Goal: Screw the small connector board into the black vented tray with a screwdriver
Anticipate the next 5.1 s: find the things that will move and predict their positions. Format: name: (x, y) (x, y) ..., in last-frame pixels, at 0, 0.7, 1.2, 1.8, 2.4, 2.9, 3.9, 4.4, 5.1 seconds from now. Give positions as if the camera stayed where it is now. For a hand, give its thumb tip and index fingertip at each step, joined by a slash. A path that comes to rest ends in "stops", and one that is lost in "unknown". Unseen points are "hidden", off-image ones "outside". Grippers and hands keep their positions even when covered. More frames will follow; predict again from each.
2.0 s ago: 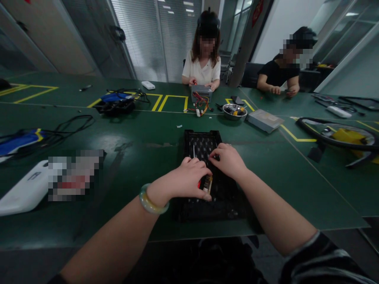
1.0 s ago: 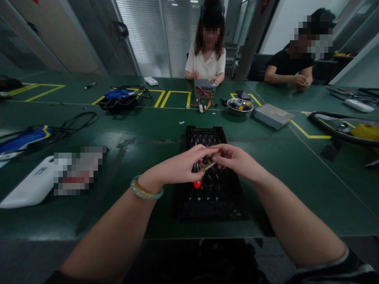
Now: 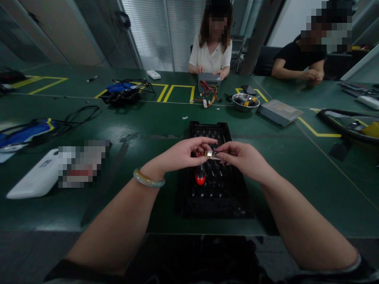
small yellow connector board: (212, 155) (216, 157) (222, 147) (210, 160) (207, 209) (207, 211) (204, 212) (208, 212) (208, 212)
left hand: (208, 161)/(218, 143) (211, 158)/(218, 146) (214, 154)/(214, 147) (213, 157)/(210, 159) (201, 141)/(201, 144) (198, 142)/(200, 143) (198, 144)/(200, 143) (193, 139)/(185, 131) (199, 148)/(196, 135)
right hand: (217, 156)/(215, 153) (217, 155)/(216, 154) (216, 148)/(222, 148) (217, 159)/(216, 159) (214, 201)/(214, 205) (212, 205)/(214, 208) (211, 206)/(212, 210) (230, 154)/(231, 146) (229, 151)/(227, 147)

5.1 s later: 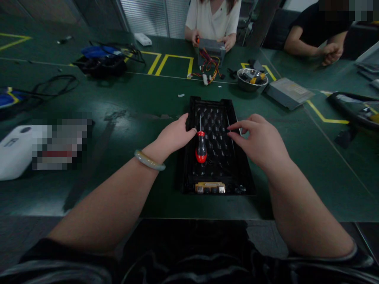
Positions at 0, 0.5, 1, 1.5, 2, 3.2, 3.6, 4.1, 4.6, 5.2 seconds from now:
red and black screwdriver: (201, 144) (201, 144) (201, 144) (201, 144) (201, 144) (201, 144) (201, 144) (207, 147) (212, 146) (209, 143)
left hand: (197, 130)/(194, 115) (195, 130)/(194, 116) (196, 129)/(192, 116) (197, 120)/(190, 106) (199, 123)/(203, 117) (225, 152)/(223, 148) (216, 144)/(217, 142) (206, 142)/(210, 142) (220, 134)/(220, 131) (200, 111)/(205, 104)
right hand: (231, 134)/(230, 129) (212, 183)/(208, 184) (212, 184)/(209, 186) (218, 154)/(216, 154) (222, 154)/(219, 154) (220, 147)/(221, 144) (224, 148)/(224, 143) (232, 136)/(231, 136) (221, 137)/(217, 134) (201, 179)/(198, 175)

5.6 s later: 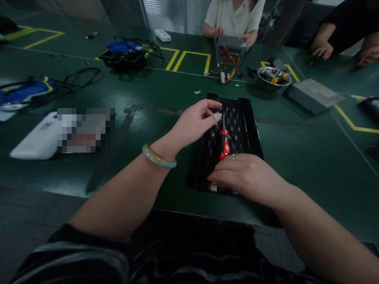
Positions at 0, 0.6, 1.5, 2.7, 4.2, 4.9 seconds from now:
red and black screwdriver: (224, 143) (224, 143) (224, 143) (224, 143) (260, 128) (271, 147)
left hand: (219, 116)/(221, 108) (216, 113)/(221, 102) (216, 113)/(221, 102) (216, 114)/(220, 109) (219, 170)/(214, 171) (218, 166)/(214, 177)
right hand: (217, 180)/(209, 178) (212, 180)/(211, 180) (214, 179)/(208, 180) (238, 149)/(222, 145) (249, 142)/(254, 120) (263, 162)/(262, 143)

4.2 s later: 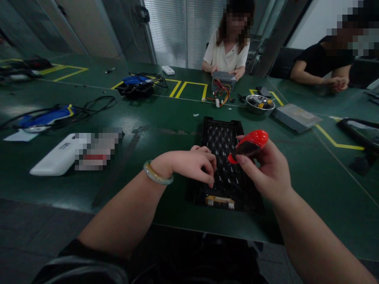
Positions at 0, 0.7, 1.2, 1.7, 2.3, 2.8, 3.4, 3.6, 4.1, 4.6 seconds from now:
red and black screwdriver: (245, 148) (252, 164) (246, 167) (251, 165) (250, 166) (248, 163) (252, 164) (253, 165) (256, 163) (248, 167)
right hand: (236, 159)/(238, 142) (244, 176)/(243, 161) (232, 181)/(237, 167) (236, 178)/(236, 167) (234, 181)/(234, 169) (233, 179)/(232, 154) (229, 179)/(234, 158) (231, 178)/(239, 161) (241, 173)/(240, 161) (229, 184)/(232, 168)

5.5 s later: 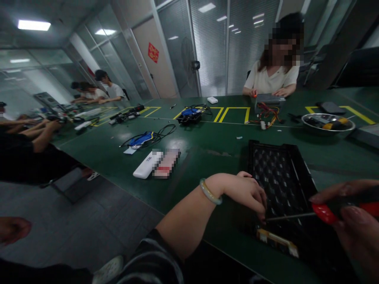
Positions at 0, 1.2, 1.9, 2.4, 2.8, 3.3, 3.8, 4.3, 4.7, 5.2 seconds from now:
red and black screwdriver: (351, 206) outside outside (370, 189) outside (374, 184) outside outside outside outside
left hand: (264, 213)/(261, 221) (272, 184)/(276, 183) (272, 185)/(276, 180) (281, 179)/(278, 178) (280, 177)/(275, 174) (275, 191)/(280, 188) (295, 230)/(307, 235) (299, 238)/(306, 241) (296, 236)/(308, 245) (297, 240)/(299, 243)
right hand: (333, 198)/(341, 193) outside (346, 182)/(363, 185) (335, 185)/(352, 186) (352, 181)/(360, 183) (351, 176)/(354, 177) (362, 177)/(364, 179) (372, 175)/(365, 179) (377, 173)/(370, 178) outside/(369, 177)

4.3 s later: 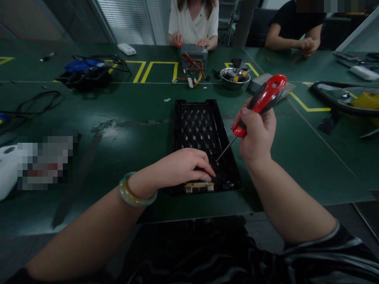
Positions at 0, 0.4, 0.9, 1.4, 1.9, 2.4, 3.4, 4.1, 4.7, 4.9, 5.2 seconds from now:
red and black screwdriver: (254, 111) (258, 109) (258, 110) (260, 110) (259, 111) (260, 110) (260, 110) (261, 110) (256, 131) (249, 133) (243, 135)
left hand: (211, 177)/(216, 177) (210, 176)/(218, 179) (211, 179)/(214, 180) (211, 178)/(213, 179) (211, 183)/(211, 183) (204, 177)/(208, 180) (204, 176)/(204, 178) (210, 181)/(210, 180) (207, 176)/(209, 177) (205, 173)/(211, 175) (206, 178)/(213, 178)
right hand: (245, 105)/(244, 112) (248, 102)/(246, 110) (252, 101)/(246, 109) (251, 102)/(246, 108) (252, 105)/(247, 110) (250, 106)/(245, 110) (248, 106)/(245, 110) (244, 109)/(249, 110) (232, 143)/(236, 133) (223, 148)/(232, 139) (219, 147)/(228, 141)

